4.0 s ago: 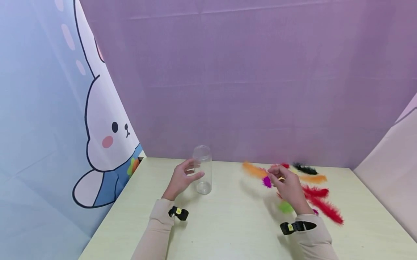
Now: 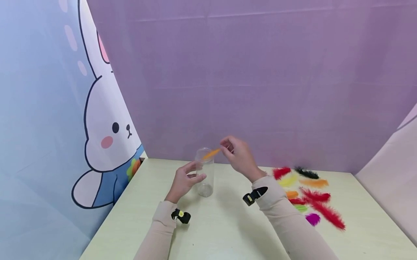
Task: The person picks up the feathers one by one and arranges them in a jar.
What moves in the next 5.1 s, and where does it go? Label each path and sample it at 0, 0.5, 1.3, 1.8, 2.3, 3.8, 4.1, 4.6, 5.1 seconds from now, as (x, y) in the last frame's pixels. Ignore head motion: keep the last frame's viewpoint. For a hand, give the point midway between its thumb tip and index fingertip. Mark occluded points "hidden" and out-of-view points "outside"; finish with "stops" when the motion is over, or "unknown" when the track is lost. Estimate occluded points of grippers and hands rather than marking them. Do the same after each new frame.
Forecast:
orange feather: (210, 155) (209, 155) (203, 184) stops
right hand: (219, 147) (216, 146) (212, 151) (221, 163) (236, 180) (308, 202) (307, 207) (307, 208) (308, 204)

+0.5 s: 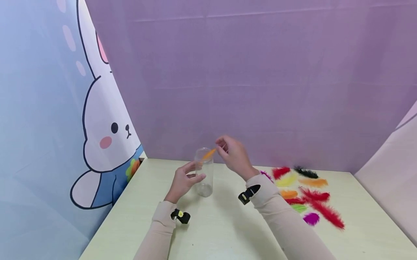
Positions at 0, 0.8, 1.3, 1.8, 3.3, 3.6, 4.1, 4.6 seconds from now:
orange feather: (208, 155) (203, 184) stops
right hand: (215, 146) (211, 151) (220, 163) (235, 180) (308, 201) (306, 206) (306, 208) (307, 203)

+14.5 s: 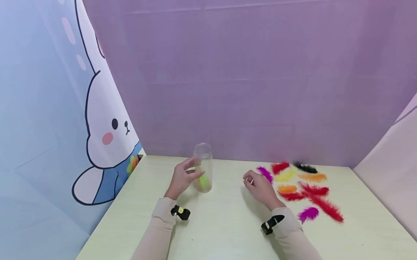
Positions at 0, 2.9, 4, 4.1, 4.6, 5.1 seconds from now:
long red feather: (328, 207) (323, 199) (322, 183) (320, 181) (315, 177) (307, 176)
right hand: (243, 181) (338, 213) (339, 183) (337, 183) (331, 179) (325, 177)

